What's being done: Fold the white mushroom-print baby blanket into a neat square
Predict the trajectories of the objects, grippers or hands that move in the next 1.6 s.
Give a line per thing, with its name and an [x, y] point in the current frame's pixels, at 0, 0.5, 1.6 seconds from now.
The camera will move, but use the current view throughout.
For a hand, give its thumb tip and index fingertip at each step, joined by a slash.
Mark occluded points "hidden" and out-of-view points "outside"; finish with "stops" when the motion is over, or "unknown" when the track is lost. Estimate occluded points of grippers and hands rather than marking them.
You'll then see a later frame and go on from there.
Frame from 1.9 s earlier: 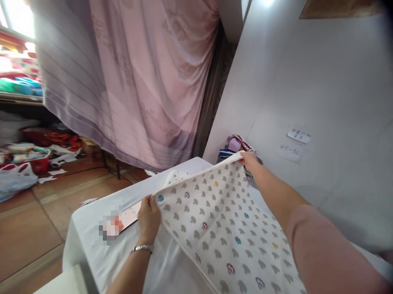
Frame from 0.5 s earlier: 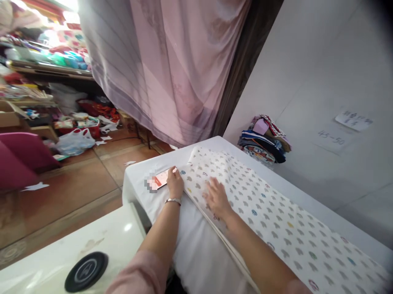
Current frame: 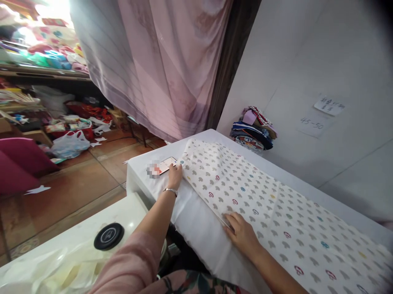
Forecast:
white mushroom-print baby blanket: [261, 204] [273, 220] [277, 221]
right hand: [227, 226]/[223, 216] [243, 241]/[236, 234] [228, 223]/[225, 224]

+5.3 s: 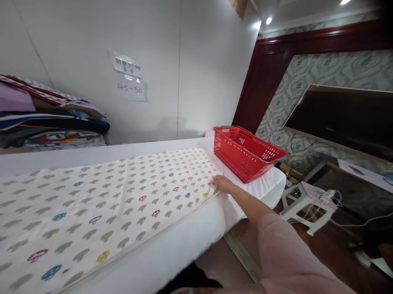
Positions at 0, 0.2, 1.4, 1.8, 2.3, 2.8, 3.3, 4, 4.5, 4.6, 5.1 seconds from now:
white mushroom-print baby blanket: [120, 200] [121, 198] [121, 198] [116, 201] [106, 210] [100, 210] stops
right hand: [218, 186]/[211, 185] [224, 187]/[220, 189] [228, 189]/[223, 187] [231, 189]/[228, 187] [211, 201]/[207, 200] [193, 212]/[191, 212] [187, 212]/[185, 214] [189, 214]/[188, 215] [190, 217]/[188, 218] [191, 216]/[188, 217] [194, 217]/[189, 220]

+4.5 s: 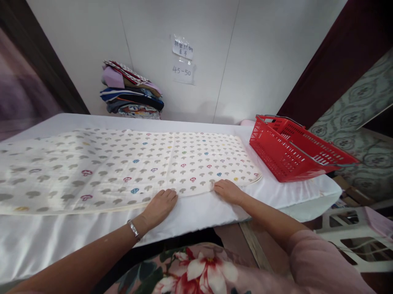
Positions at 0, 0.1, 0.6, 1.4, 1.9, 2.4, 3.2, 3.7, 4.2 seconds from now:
left hand: [171, 200]/[175, 201] [171, 200]/[174, 201] [171, 203]/[178, 201] [178, 203]/[182, 202] [173, 205]/[175, 203] [153, 207]/[153, 206] [37, 220]/[49, 210] outside outside
right hand: [217, 191]/[215, 192] [217, 191]/[215, 191] [220, 192]/[216, 193] [194, 196]/[193, 198] [190, 198]/[185, 201] [185, 203]/[175, 208] [161, 206]/[148, 211] [157, 208]/[143, 212] [144, 210]/[141, 214]

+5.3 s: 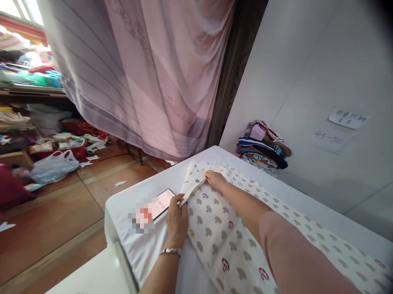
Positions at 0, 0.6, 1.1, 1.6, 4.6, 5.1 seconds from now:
white mushroom-print baby blanket: [255, 225] [247, 228] [241, 228] [300, 247] outside outside
left hand: [182, 204]/[183, 199] [182, 205]/[183, 200] [179, 201]/[178, 199] [180, 199]/[179, 193] [335, 222]/[325, 217] [338, 224]/[327, 220]

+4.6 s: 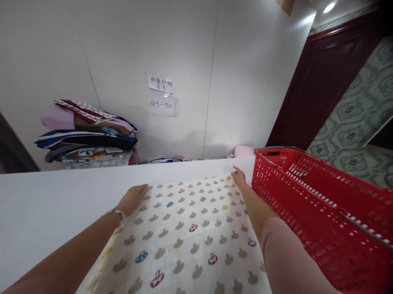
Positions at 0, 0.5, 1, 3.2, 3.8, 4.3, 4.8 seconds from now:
white mushroom-print baby blanket: [187, 229] [185, 232] [189, 233] [186, 282] outside [154, 126] [91, 255]

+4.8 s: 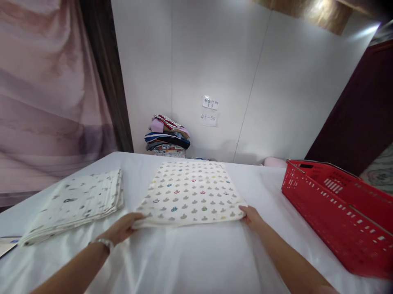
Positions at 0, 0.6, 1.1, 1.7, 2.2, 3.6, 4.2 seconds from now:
white mushroom-print baby blanket: [193, 192] [186, 223] [190, 220] [195, 210] [188, 193] [196, 215] [195, 208]
left hand: [146, 221]/[142, 217] [110, 271]/[113, 270] unknown
right hand: [240, 202]/[240, 199] [252, 251]/[252, 249] [250, 217]/[246, 216] [233, 194]/[234, 193] [234, 193]/[232, 192] [226, 184]/[226, 179] [209, 177]/[207, 176]

